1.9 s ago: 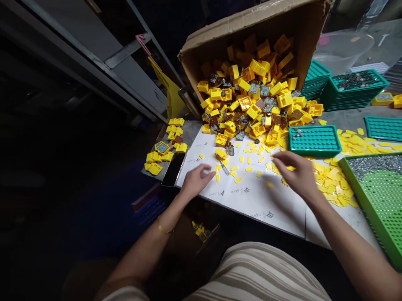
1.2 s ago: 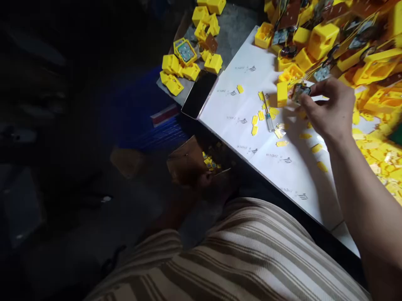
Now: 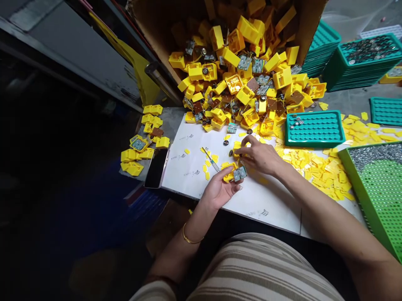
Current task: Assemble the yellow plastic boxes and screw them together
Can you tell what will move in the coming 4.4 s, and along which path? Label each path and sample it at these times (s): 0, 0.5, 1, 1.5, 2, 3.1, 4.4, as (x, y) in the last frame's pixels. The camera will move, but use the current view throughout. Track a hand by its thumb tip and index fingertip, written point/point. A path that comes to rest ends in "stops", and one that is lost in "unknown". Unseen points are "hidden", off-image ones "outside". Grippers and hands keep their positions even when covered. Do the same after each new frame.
yellow plastic box: (228, 173) (216, 174) (210, 168) (212, 168) (213, 172) (242, 189) (282, 195)
small wired circuit board: (239, 174) (225, 167) (217, 164) (220, 161) (221, 166) (248, 182) (312, 204)
yellow plastic box with dangling board: (237, 149) (234, 157) (233, 154) (231, 155) (232, 159) (241, 148) (241, 148)
left hand: (233, 168)/(236, 164) (220, 165)/(225, 164) (212, 162)/(218, 160) (216, 161)/(220, 159) (217, 165)/(223, 165) (244, 180)/(253, 183) (289, 200)/(278, 186)
right hand: (242, 158)/(235, 153) (249, 155)/(239, 149) (240, 151)/(233, 153) (232, 166)/(228, 164) (240, 142)/(242, 144) (252, 185)/(241, 163) (312, 206)/(308, 201)

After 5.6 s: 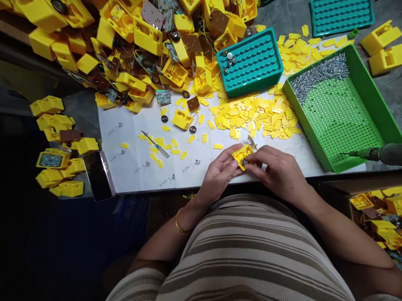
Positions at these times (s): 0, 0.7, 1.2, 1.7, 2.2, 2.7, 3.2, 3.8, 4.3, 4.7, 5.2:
yellow plastic box: (242, 156) (239, 154) (236, 159) (237, 168) (241, 161) (241, 162) (239, 165) (242, 165) (239, 166) (255, 152) (291, 160)
small wired circuit board: (252, 144) (246, 142) (239, 146) (253, 152) (251, 155) (244, 175) (240, 177) (242, 170) (239, 167) (256, 152) (291, 160)
grey electric screwdriver: (388, 154) (388, 154) (388, 154) (388, 154) (388, 154) (388, 154) (388, 154) (388, 154) (388, 154) (388, 154) outside
left hand: (239, 161)/(242, 147) (240, 164)/(233, 148) (243, 166)/(231, 150) (248, 166)/(244, 153) (242, 161)/(240, 150) (237, 164)/(237, 153) (238, 175)/(233, 158) (244, 175)/(240, 161) (241, 165)/(237, 158) (256, 151)/(252, 141) (297, 159)/(291, 151)
right hand: (247, 165)/(246, 163) (249, 169)/(240, 165) (259, 150)/(256, 137) (253, 156)/(253, 153) (251, 161)/(252, 145) (256, 178)/(241, 177) (252, 181)/(242, 180) (249, 171)/(243, 169) (242, 164)/(239, 165) unknown

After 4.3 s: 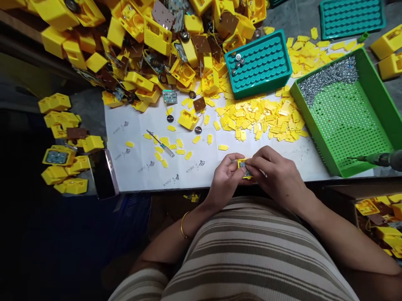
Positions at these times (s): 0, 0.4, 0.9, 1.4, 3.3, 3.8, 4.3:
yellow plastic box: (245, 168) (261, 154) (297, 163) (301, 161) (303, 160) (285, 155) (265, 161)
small wired circuit board: (245, 169) (261, 154) (297, 163) (301, 161) (304, 160) (283, 157) hidden
grey electric screwdriver: (392, 160) (392, 160) outside outside hidden outside outside
left hand: (247, 167)/(242, 159) (262, 153)/(257, 143) (303, 162)/(296, 153) (310, 161)/(301, 153) (317, 161)/(311, 159) (280, 140)/(287, 145) (267, 166)/(266, 144)

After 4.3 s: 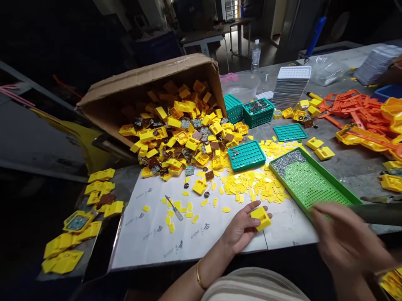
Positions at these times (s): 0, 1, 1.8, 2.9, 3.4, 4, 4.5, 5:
yellow plastic box: (261, 219) (234, 211) (226, 188) (233, 189) (227, 189) (224, 190) (231, 191) (232, 194)
left hand: (262, 224)/(259, 204) (238, 217)/(236, 203) (229, 191)/(225, 181) (233, 188)/(229, 180) (228, 190)/(225, 180) (223, 187)/(221, 180) (230, 190)/(226, 184) (236, 193)/(231, 186)

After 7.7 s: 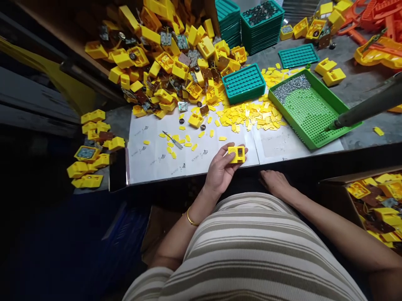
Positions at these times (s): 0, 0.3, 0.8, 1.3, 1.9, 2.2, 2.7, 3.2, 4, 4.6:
yellow plastic box: (236, 155) (230, 145) (235, 133) (233, 137) (233, 139) (233, 138) (223, 140) (228, 141) (224, 143) (224, 143)
silver button battery: hidden hidden (257, 136) (260, 128) (241, 131) (239, 132) (235, 134) (235, 134) (234, 136) hidden
left hand: (237, 153)/(234, 146) (233, 143)/(230, 135) (237, 139)/(244, 130) (235, 144)/(240, 134) (232, 137)/(233, 134) (237, 140)/(235, 134) (223, 139)/(223, 135) (226, 139)/(229, 136) (223, 141)/(226, 139) (224, 141)/(226, 139)
right hand: (261, 178)/(260, 179) (258, 178)/(256, 178) (257, 138)/(255, 137) (262, 129)/(260, 129) (245, 132)/(243, 134) (240, 137)/(241, 142) (244, 137)/(241, 136) (240, 134)/(239, 130) (232, 134)/(236, 134) (240, 133)/(240, 132)

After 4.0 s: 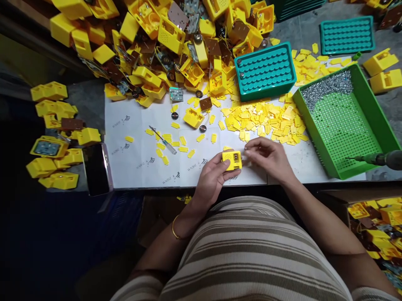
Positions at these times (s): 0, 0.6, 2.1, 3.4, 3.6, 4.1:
left hand: (231, 159)/(233, 153) (231, 157)/(234, 152) (243, 163)/(239, 155) (240, 161)/(239, 155) (234, 157)/(238, 153) (237, 159)/(233, 147)
right hand: (244, 153)/(247, 150) (253, 150)/(252, 145) (247, 164)/(242, 163) (249, 158)/(240, 150) (247, 164)/(243, 150) (244, 159)/(245, 149)

